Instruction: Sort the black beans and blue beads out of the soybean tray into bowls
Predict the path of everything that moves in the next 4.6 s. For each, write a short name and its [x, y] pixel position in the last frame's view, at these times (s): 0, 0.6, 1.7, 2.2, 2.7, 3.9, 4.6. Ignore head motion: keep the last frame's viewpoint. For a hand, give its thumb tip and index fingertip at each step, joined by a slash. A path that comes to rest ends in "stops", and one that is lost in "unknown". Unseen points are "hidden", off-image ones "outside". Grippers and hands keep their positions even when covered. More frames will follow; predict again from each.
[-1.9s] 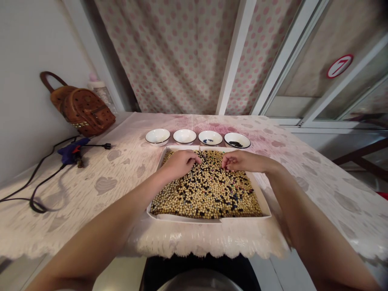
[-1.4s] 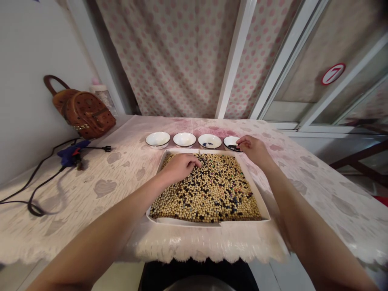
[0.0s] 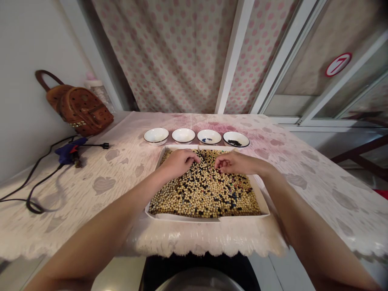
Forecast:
black bean: hidden hidden hidden hidden [212, 171] [216, 160] [240, 142]
right hand: [220, 172]/[217, 171] [220, 159]/[217, 162] [228, 147]/[227, 151] [219, 175]/[212, 172] [218, 174]/[213, 173] [219, 161]/[217, 159] [241, 140]/[240, 138]

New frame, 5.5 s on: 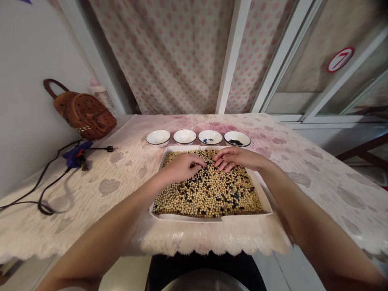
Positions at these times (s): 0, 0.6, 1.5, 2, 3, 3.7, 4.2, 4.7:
blue bead: hidden hidden [218, 171] [217, 171] [214, 140] hidden hidden hidden
left hand: [201, 166]/[209, 167] [198, 160]/[204, 162] [197, 161]/[204, 163] [197, 161]/[203, 163] [196, 161]/[203, 163] [206, 171]/[211, 169] [215, 172]/[219, 173] [216, 173]/[219, 173]
right hand: [219, 160]/[215, 161] [219, 164]/[211, 162] [226, 174]/[220, 172] [221, 174]/[220, 173] [216, 140]/[214, 141] [228, 149]/[223, 149] stops

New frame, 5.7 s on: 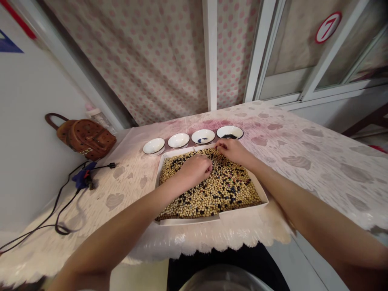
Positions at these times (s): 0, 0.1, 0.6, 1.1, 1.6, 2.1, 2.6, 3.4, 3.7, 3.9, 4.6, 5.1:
blue bead: [211, 171] [211, 171] [208, 156] [210, 155] [202, 139] hidden hidden hidden hidden hidden hidden hidden
left hand: [207, 170]/[209, 173] [207, 170]/[208, 173] [204, 157]/[209, 158] [207, 156]/[212, 157] [200, 141]/[204, 141] [178, 151]/[182, 151] [173, 163]/[176, 162] [175, 166]/[182, 166] [180, 180]/[181, 173] [186, 185]/[186, 175] [188, 180]/[192, 178] [187, 179]/[192, 180]

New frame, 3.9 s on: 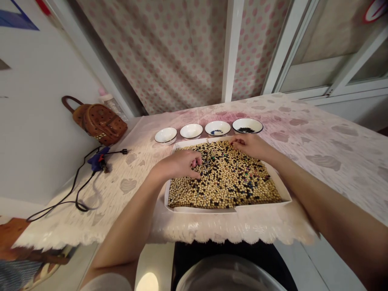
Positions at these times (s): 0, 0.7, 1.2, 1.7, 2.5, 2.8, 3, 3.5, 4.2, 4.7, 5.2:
blue bead: hidden hidden [205, 170] [206, 169] [216, 131] hidden hidden hidden hidden hidden hidden
blue bead: hidden hidden hidden hidden hidden hidden hidden hidden [237, 173] [236, 171] [219, 130]
left hand: [200, 176]/[200, 166] [203, 171]/[206, 169] [202, 170]/[207, 171] [202, 169]/[206, 170] [214, 134]/[217, 131] [213, 136]/[216, 135] [218, 160]/[219, 153] [204, 160]/[205, 159] [235, 172]/[240, 173] [234, 171]/[237, 174] [215, 133]/[219, 132]

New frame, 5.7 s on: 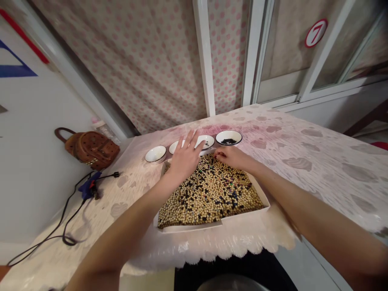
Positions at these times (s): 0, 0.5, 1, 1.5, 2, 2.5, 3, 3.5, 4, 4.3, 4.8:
left hand: [199, 156]/[207, 142] [207, 182]/[215, 173] [209, 187]/[219, 178] [211, 188]/[219, 178] [209, 189]/[220, 176] [209, 188]/[219, 177] [210, 188]/[219, 178] [210, 188]/[218, 178] [209, 189]/[218, 176] [209, 189]/[219, 176] [207, 185]/[212, 176]
right hand: [218, 156]/[215, 159] [211, 145]/[204, 156] [206, 161]/[204, 166] [206, 164]/[201, 168] [204, 176]/[203, 169] [202, 165]/[210, 170] [202, 166]/[212, 170] [205, 160]/[208, 168] [205, 172]/[204, 171] [202, 169]/[204, 172] [212, 157]/[211, 159]

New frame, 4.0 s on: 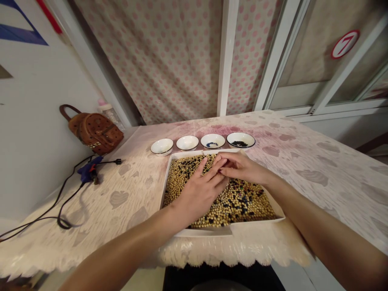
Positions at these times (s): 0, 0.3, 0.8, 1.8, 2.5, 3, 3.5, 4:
left hand: [218, 190]/[230, 178] [218, 190]/[230, 178] [217, 186]/[222, 178] [204, 176]/[207, 173] stops
right hand: [219, 172]/[217, 170] [216, 169]/[217, 172] [223, 157]/[222, 160] [220, 165]/[218, 167] [224, 158]/[221, 161] [226, 162]/[221, 162] [230, 172]/[225, 172] [231, 171]/[226, 172]

